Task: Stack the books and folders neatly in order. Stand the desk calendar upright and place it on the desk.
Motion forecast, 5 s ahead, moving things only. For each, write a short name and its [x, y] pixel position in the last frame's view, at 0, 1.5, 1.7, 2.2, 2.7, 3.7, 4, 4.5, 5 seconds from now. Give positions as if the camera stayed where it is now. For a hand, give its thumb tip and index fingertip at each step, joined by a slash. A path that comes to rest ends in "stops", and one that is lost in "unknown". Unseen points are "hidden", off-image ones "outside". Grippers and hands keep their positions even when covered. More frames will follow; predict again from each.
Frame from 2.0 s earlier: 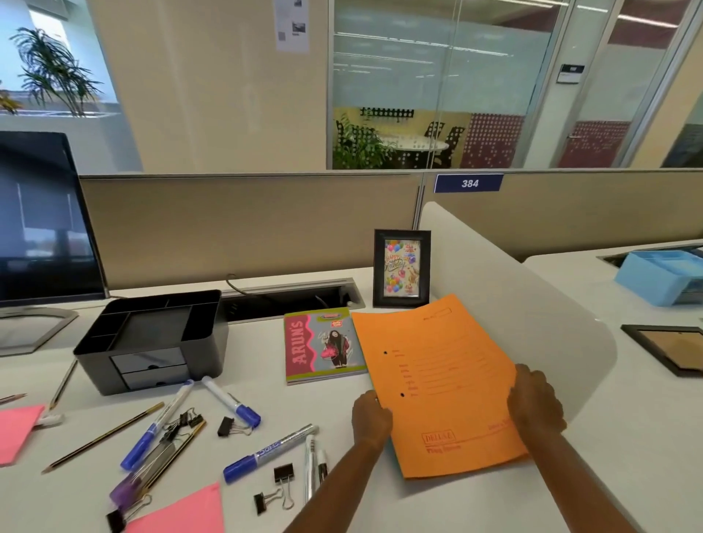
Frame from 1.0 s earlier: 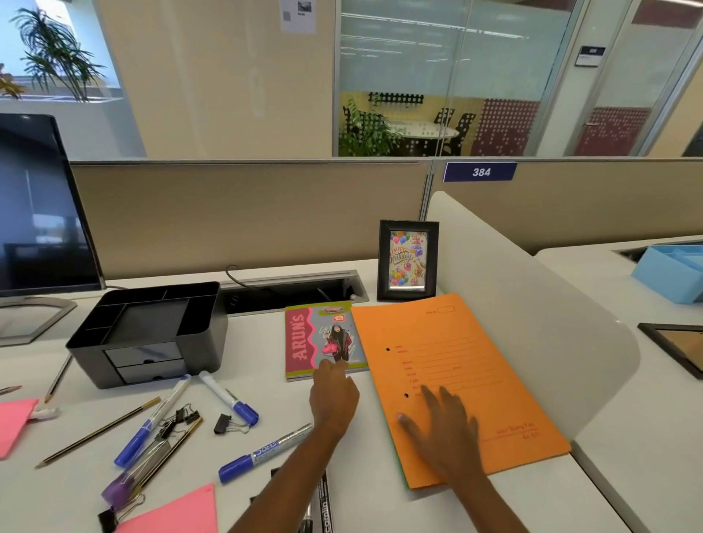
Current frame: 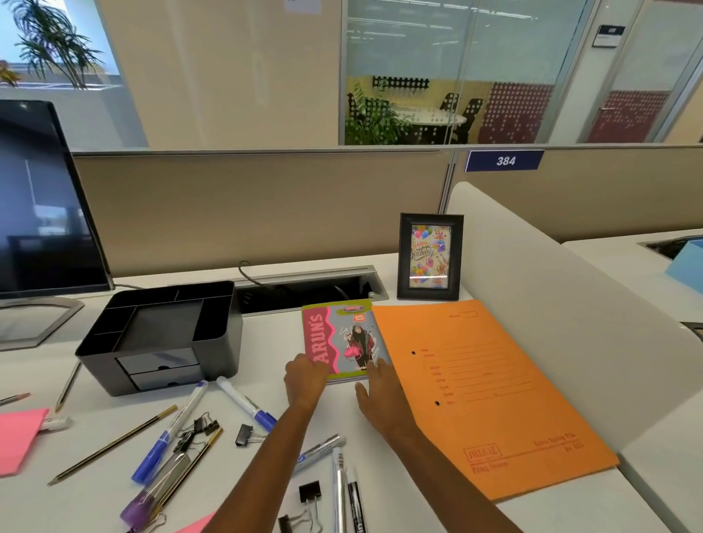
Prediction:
left hand: [319, 360]/[313, 365] [341, 378]/[322, 365] [336, 376]/[322, 361] [385, 446]/[380, 402] [344, 421]/[330, 386] [328, 402]/[310, 370] [268, 412]/[258, 376] [40, 497]/[47, 467] outside
right hand: [360, 382]/[372, 358] [399, 433]/[402, 399] [398, 439]/[403, 399] [420, 398]/[424, 401] [394, 452]/[382, 436] [357, 394]/[370, 362] [325, 408]/[333, 383] [133, 490]/[126, 471] outside

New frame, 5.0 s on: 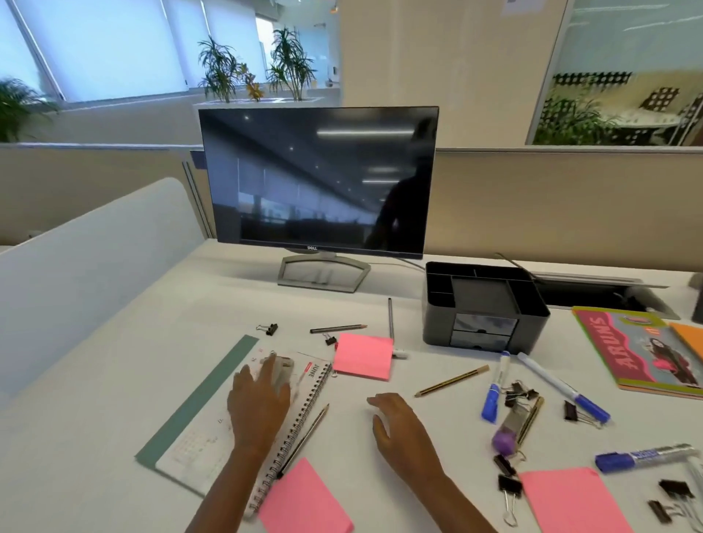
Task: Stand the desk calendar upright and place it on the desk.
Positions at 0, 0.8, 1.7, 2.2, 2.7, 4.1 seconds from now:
spiral desk calendar: [228, 423] [228, 423] [228, 423] [243, 419] [246, 427] [276, 422]
grey hole punch: [278, 371] [324, 377] [388, 390] [396, 404] stops
green-capped white marker: [291, 443] [291, 443] [291, 443] [290, 480] [353, 401] [321, 390]
black and silver pencil: [304, 440] hidden hidden hidden [344, 402] [383, 404]
left hand: [281, 378]/[272, 364] [321, 382]/[313, 360] [389, 387]/[383, 373] [273, 389]/[236, 362] [255, 387]/[201, 380] [293, 358]/[283, 344]
right hand: [377, 419]/[365, 399] [380, 404]/[377, 389] [405, 384]/[409, 364] [317, 476]/[316, 463] [362, 439]/[364, 414] [276, 501]/[292, 461]

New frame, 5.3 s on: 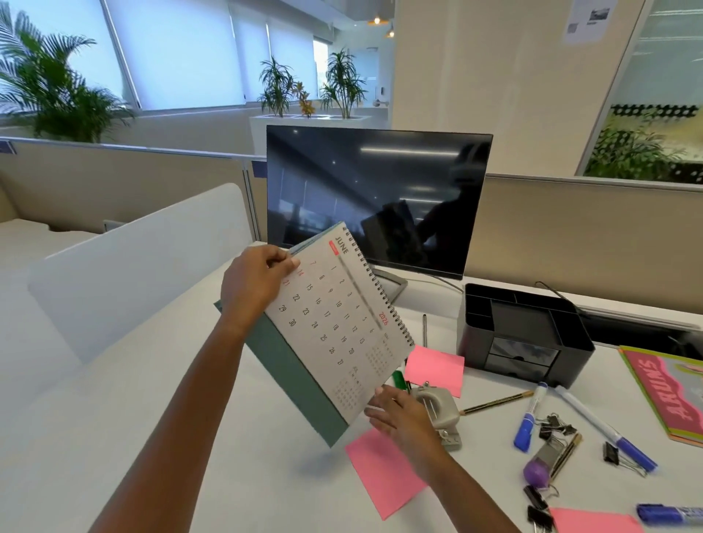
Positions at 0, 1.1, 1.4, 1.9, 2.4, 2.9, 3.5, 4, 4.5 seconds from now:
spiral desk calendar: [321, 330] [343, 311] [272, 300] [203, 275] [199, 275] [200, 278] [200, 280] [194, 284] [187, 282]
left hand: [294, 251]/[291, 258] [253, 312]/[251, 305] [204, 312]/[197, 303] [151, 296]/[142, 288] [152, 293]/[143, 285] [159, 307]/[154, 310] [150, 307]/[142, 304] [143, 307]/[146, 311] [137, 305]/[133, 312]
right hand: [372, 390]/[369, 386] [400, 333]/[397, 324] [335, 314]/[335, 307] [263, 285]/[263, 280] [247, 286]/[248, 279] [251, 291]/[253, 292] [252, 295]/[251, 290] [242, 292]/[248, 293] [236, 291]/[247, 297]

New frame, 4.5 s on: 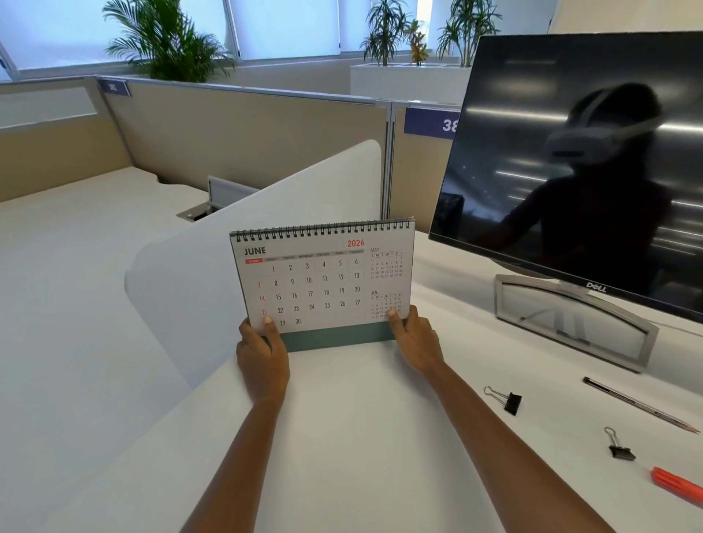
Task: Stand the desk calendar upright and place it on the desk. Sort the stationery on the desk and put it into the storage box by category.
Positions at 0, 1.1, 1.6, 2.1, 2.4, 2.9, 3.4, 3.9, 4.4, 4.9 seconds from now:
left hand: [264, 318]/[253, 319] [270, 346]/[243, 336] [359, 417]/[347, 419] outside outside outside outside outside outside/[637, 491] outside/[652, 520]
right hand: [389, 308]/[396, 314] [394, 331]/[420, 310] [411, 432]/[411, 387] outside/[512, 504] outside outside outside outside outside outside

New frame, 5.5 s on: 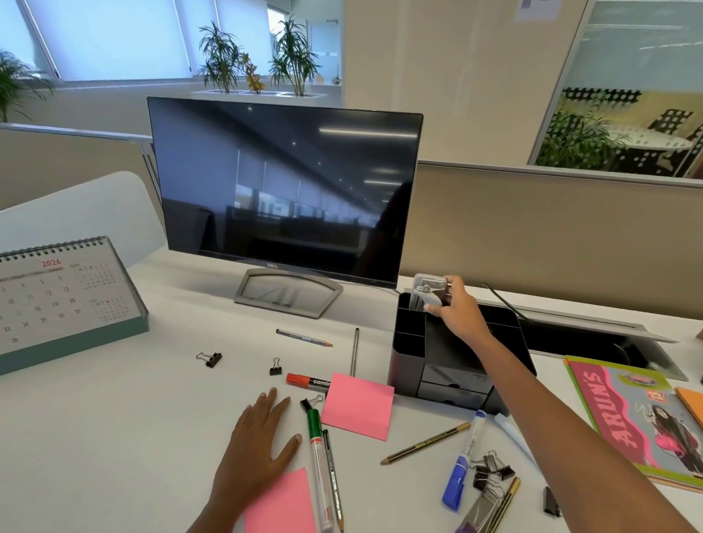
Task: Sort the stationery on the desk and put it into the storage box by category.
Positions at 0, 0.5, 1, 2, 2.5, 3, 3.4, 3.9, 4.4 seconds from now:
grey hole punch: [428, 292] [417, 301] [429, 305] stops
pink sticky note pad: [358, 407] [358, 407] [358, 407] [349, 402] [373, 396] [496, 304] [477, 308] [472, 316] [479, 319]
left hand: [297, 428]/[289, 405] [297, 434]/[289, 397] [298, 433]/[288, 395] [289, 444]/[286, 387] [325, 422]/[324, 412] [385, 431]/[380, 411] [391, 435]/[383, 393] [388, 423]/[384, 433] [395, 442]/[390, 442]
right hand: [423, 308]/[437, 286] [433, 300]/[434, 295] [415, 312]/[425, 291] [345, 424]/[364, 366] [384, 382]/[378, 375] [522, 303]/[510, 296] [505, 311]/[488, 302] [493, 342]/[485, 332] [508, 346]/[487, 324]

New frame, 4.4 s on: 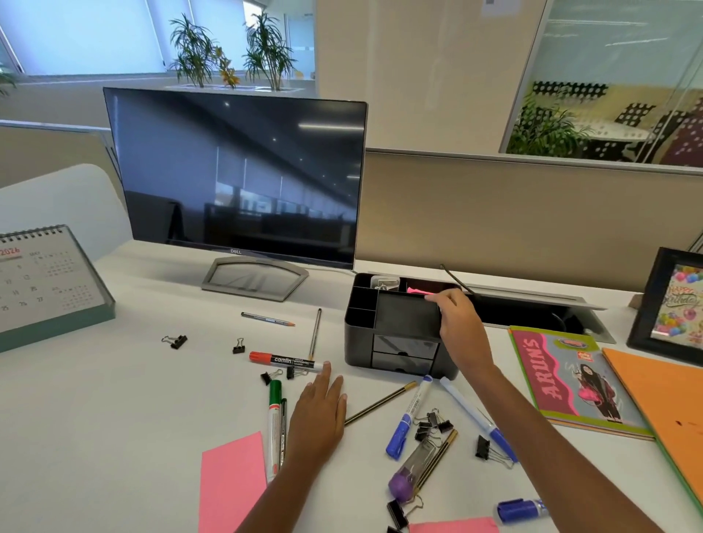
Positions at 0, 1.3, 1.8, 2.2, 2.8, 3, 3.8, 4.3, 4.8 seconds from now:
green-capped white marker: [275, 429] [288, 410] [282, 405] [277, 401] stops
black and silver pencil: [283, 431] [308, 408] [325, 414] [337, 418] stops
pink sticky note pad: [233, 484] [248, 486] [313, 402] [401, 311] [427, 283] [425, 288] [435, 297] stops
pink sticky note pad: [455, 526] [455, 526] [455, 526] [455, 526] [455, 526] [455, 526] outside outside outside
left hand: [346, 407]/[345, 409] [269, 452]/[250, 421] [298, 366]/[296, 378] [337, 419]/[327, 381] [326, 415]/[313, 376] [326, 414]/[320, 378] [326, 429]/[319, 389] [325, 429]/[319, 385] [326, 429]/[318, 391]
right hand: [450, 315]/[432, 296] [308, 438]/[315, 459] [331, 409]/[336, 384] [436, 313]/[429, 300] [454, 281]/[436, 264] [457, 296]/[440, 274] outside/[431, 502] outside/[427, 495] outside/[438, 518]

